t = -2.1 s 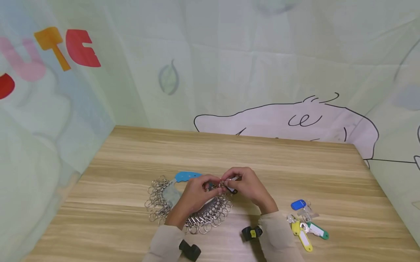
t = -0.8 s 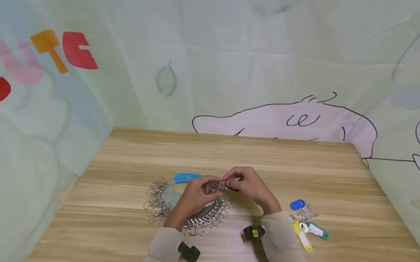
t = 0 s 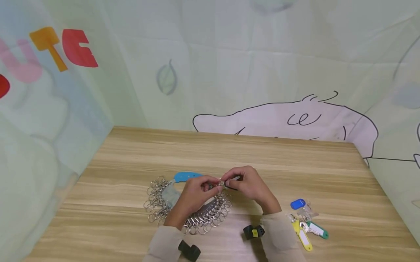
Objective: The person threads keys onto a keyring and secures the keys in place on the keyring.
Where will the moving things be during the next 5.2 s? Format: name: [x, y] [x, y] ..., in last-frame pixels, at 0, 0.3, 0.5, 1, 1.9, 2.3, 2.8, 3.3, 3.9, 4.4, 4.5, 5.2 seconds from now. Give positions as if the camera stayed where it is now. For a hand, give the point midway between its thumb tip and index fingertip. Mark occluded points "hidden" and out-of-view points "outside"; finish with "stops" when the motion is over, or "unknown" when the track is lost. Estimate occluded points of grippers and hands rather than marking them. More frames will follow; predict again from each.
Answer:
right hand: [217, 180] [217, 181] [218, 181] [218, 180] [214, 185] [216, 185] stops

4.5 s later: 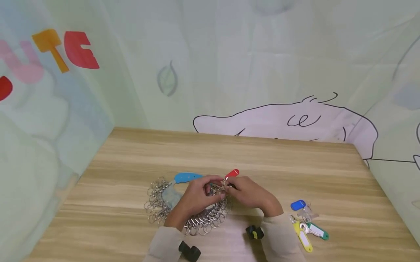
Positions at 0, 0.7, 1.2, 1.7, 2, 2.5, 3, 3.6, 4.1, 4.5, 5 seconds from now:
right hand: [217, 188] [218, 188] [218, 189] [218, 189] [219, 190] [218, 189] [220, 189] [219, 190] [220, 183] [225, 180] [234, 181]

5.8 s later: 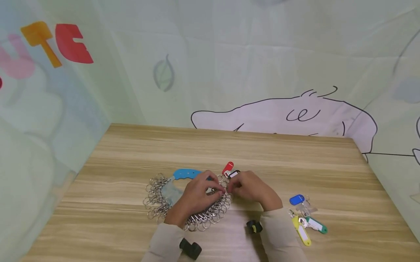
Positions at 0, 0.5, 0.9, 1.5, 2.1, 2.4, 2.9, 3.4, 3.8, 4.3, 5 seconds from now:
left hand: [215, 191] [215, 192] [214, 186] [218, 170] [228, 175] [226, 173] [223, 181] [215, 190] [216, 189] [215, 188] [213, 189]
right hand: [224, 189] [224, 192] [247, 173] [314, 176] [311, 179] [311, 179] [310, 180] [304, 178] [285, 175] [234, 179] [217, 188]

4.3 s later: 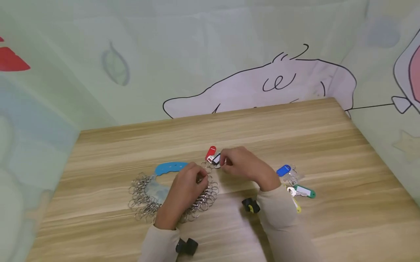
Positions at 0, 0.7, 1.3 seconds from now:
right hand: [215, 166] [201, 178] [201, 173]

